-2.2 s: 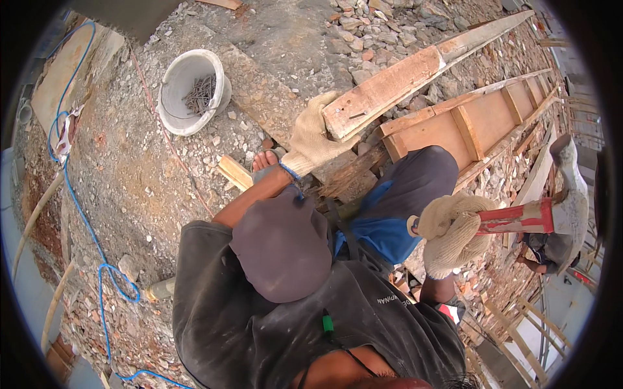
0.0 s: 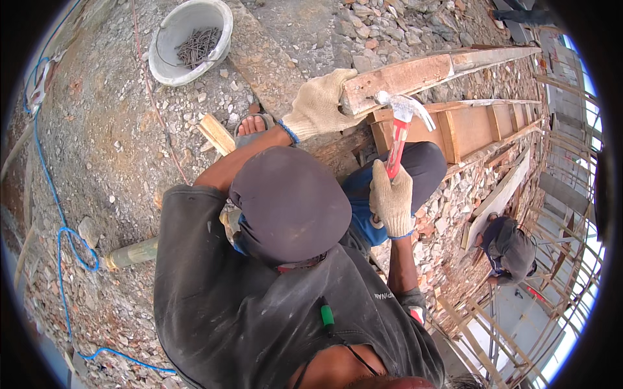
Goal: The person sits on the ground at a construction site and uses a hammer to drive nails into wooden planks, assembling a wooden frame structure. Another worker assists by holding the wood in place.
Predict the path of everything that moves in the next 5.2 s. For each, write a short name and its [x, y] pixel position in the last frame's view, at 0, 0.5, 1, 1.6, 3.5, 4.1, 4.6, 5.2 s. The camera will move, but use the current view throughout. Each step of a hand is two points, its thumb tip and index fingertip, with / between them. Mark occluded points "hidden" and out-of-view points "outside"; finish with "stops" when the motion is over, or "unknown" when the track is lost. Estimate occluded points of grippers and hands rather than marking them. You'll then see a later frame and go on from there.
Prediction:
claw hammer with red handle: [399, 136] [423, 126] [490, 160] [473, 182] [405, 129] [398, 56] [391, 54] [429, 150]
long wooden formwork panel with pale crosspiece: [428, 72] [426, 67] [427, 68] [430, 71] [416, 76] [427, 73] [433, 72] [451, 88]
left hand: [362, 111]/[350, 71] [359, 115]/[349, 74] [361, 110]/[349, 68] [357, 113]/[346, 70] [321, 94]/[315, 93] [327, 88]/[318, 84] [318, 87]/[310, 95] [326, 99]/[319, 93]
right hand: [400, 176]/[396, 182] [406, 164]/[404, 173] [437, 174]/[427, 185] [409, 166]/[403, 173] [359, 117]/[373, 128] [375, 72]/[402, 74] [379, 83]/[392, 79] [402, 142]/[399, 152]

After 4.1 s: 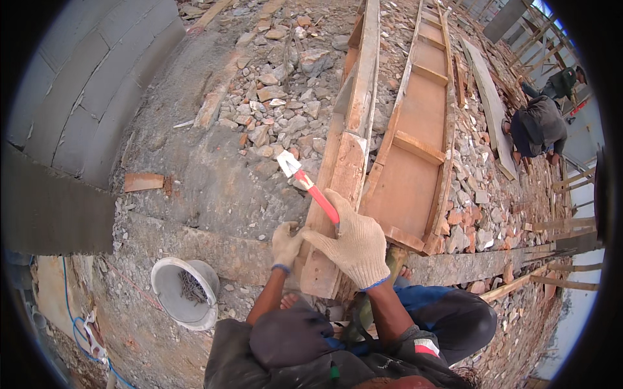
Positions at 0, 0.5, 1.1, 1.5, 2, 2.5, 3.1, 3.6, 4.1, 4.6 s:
claw hammer with red handle: [313, 193] [307, 198] [415, 199] [424, 212] [418, 224] [410, 247] [412, 248] [353, 243] [329, 237] [323, 239]
long wooden formwork panel with pale crosspiece: [350, 141] [354, 131] [379, 120] [384, 132] [381, 130] [378, 126] [380, 125] [343, 108] [330, 98] [359, 115]
left hand: [303, 226]/[296, 226] [298, 231]/[299, 235] [311, 234]/[303, 230] [316, 234]/[296, 217] [284, 235]/[282, 227] [265, 246]/[281, 244] [262, 244]/[286, 231] [215, 229]/[231, 218] [216, 226]/[223, 214] [323, 263]/[292, 227]
right hand: [313, 232]/[332, 201] [324, 234]/[330, 213] [389, 224]/[395, 226] [401, 231]/[406, 232] [403, 242]/[405, 251] [385, 271]/[402, 273] [380, 274]/[400, 271] [335, 268]/[351, 268] [311, 261]/[320, 259] [309, 259]/[306, 255]

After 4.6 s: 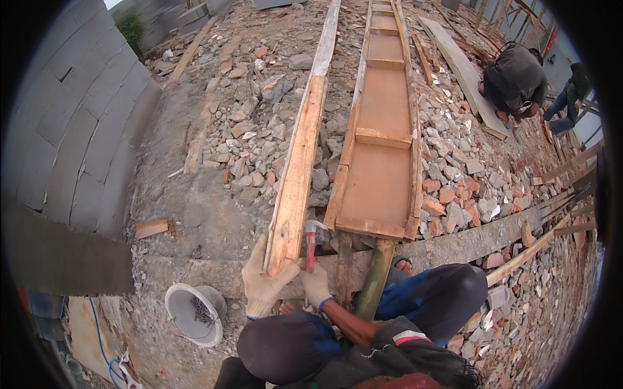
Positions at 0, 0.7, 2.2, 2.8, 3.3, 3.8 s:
claw hammer with red handle: [311, 247] [308, 233] [341, 244] [314, 314] [310, 293] [322, 296]
long wooden formwork panel with pale crosspiece: [307, 126] [283, 181] [285, 215] [285, 231] stops
left hand: [294, 265]/[263, 238] [258, 247]/[251, 232] [279, 243]/[258, 206] [297, 230]/[266, 191] [295, 227]/[266, 190] [292, 227]/[265, 189]
right hand: [301, 268]/[299, 266] [289, 256]/[288, 248] [327, 266]/[330, 267] [341, 312]/[341, 302] [339, 299]/[340, 291] [347, 293]/[350, 286]

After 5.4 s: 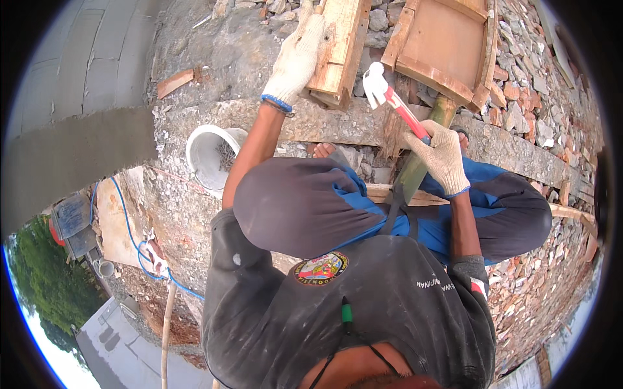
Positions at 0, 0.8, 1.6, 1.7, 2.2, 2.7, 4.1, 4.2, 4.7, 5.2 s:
claw hammer with red handle: [401, 109] [376, 41] [379, 38] [380, 36] [378, 34] [380, 38] [370, 42] stops
long wooden formwork panel with pale crosspiece: [343, 41] [353, 3] [347, 12] [348, 10] [347, 7] [354, 7] [344, 17] stops
steel nail: hidden hidden hidden hidden hidden hidden [319, 55] [319, 54] [331, 60] [331, 59]
left hand: [320, 26]/[311, 10] [283, 30]/[310, 25] [232, 156]/[226, 157] [230, 156]/[224, 157] [230, 154]/[227, 158] [219, 152]/[220, 151] [327, 68]/[318, 57] [328, 68]/[320, 57] [328, 70]/[326, 64] [331, 71]/[323, 63]
right hand: [406, 136]/[410, 131] [361, 47]/[362, 62] [366, 48]/[365, 59] [367, 47]/[364, 58] [366, 47]/[364, 57] [365, 50]/[366, 62] [345, 53]/[351, 64] stops

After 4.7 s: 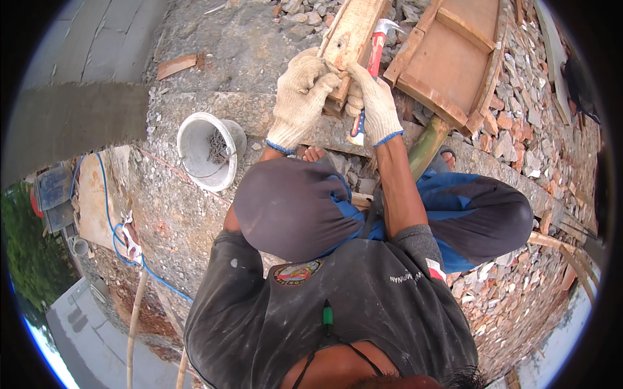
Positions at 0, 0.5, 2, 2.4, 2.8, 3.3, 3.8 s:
claw hammer with red handle: [376, 56] [376, 56] [401, 83] [396, 90] [414, 83] [479, 61] [407, 73]
long wooden formwork panel with pale crosspiece: [354, 31] [355, 32] [359, 15] [361, 14] [363, 13] [363, 18] [366, 5]
steel nail: [336, 70] [336, 69] hidden hidden [345, 48] [344, 49] [353, 74]
left hand: [332, 79]/[330, 74] [335, 81]/[328, 72] [352, 84]/[345, 83] [355, 86]/[349, 78] [352, 84]/[346, 78] [356, 90]/[348, 81] [362, 103]/[345, 62]
right hand: [349, 66]/[352, 77] [349, 67]/[352, 79] [421, 139]/[429, 118] [422, 142]/[430, 123] [428, 140]/[441, 131] [438, 124]/[453, 111] [416, 129]/[426, 123]

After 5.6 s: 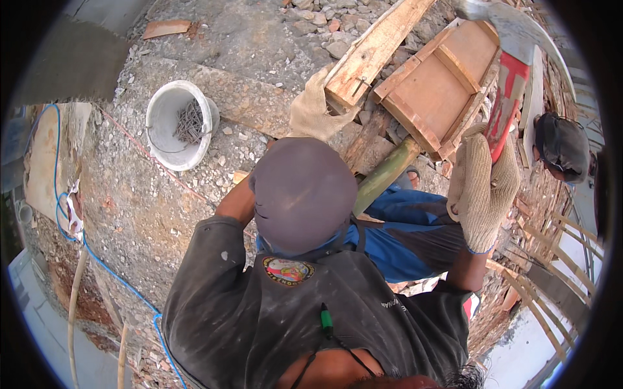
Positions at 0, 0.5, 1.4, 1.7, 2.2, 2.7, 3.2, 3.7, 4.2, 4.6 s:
claw hammer with red handle: [508, 92] [558, 169] [417, 95] [528, 90] [434, 86] [415, 94] [396, 97] [396, 110] [398, 72] [397, 88]
long wooden formwork panel with pale crosspiece: [382, 41] [385, 37] [391, 32] [386, 33] [396, 26] [397, 27] [396, 27] [391, 36] [380, 45] [386, 36]
left hand: [356, 109]/[324, 67] [359, 101]/[330, 63] [359, 106]/[333, 64] [363, 113]/[333, 64] [361, 97]/[368, 68] [362, 92]/[370, 77] [361, 103]/[326, 56] stops
right hand: [452, 142]/[461, 136] [488, 146]/[477, 139] [418, 139]/[430, 137] [476, 124]/[476, 122] [420, 127]/[419, 139] [405, 131]/[399, 139] [399, 120]/[397, 140] [404, 134]/[402, 149] [396, 98]/[398, 113] [403, 117]/[403, 128]

